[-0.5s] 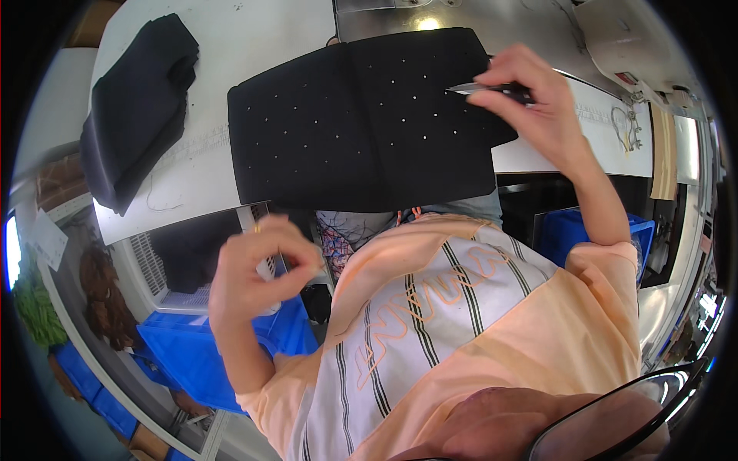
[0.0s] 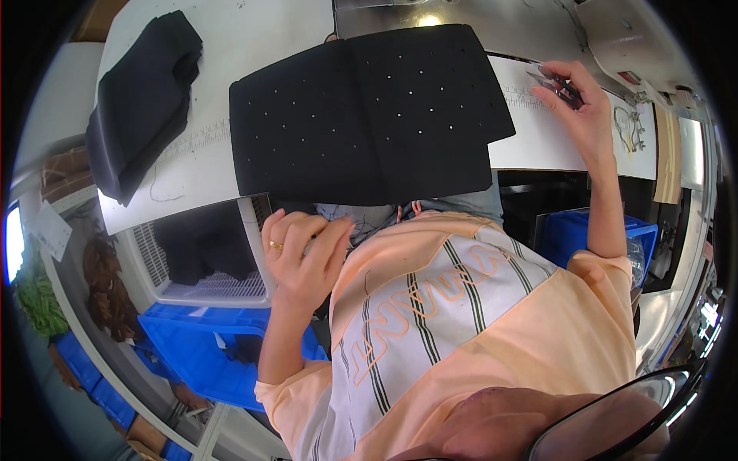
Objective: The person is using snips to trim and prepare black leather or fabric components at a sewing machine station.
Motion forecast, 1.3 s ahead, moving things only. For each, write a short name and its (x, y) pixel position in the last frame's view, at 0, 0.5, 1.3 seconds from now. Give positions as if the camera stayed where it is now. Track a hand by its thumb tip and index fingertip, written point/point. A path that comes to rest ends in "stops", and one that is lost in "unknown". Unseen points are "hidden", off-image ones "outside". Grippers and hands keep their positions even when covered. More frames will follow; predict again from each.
black-handled thread snips: (558, 88) (558, 95) (468, 126)
black perforated fabric panel: (368, 119) (368, 120) (327, 185)
left hand: (343, 230)/(341, 219) (367, 194)/(378, 163) (299, 246)/(313, 230)
right hand: (536, 88)/(545, 70) (536, 95)/(544, 77) (459, 131)/(435, 102)

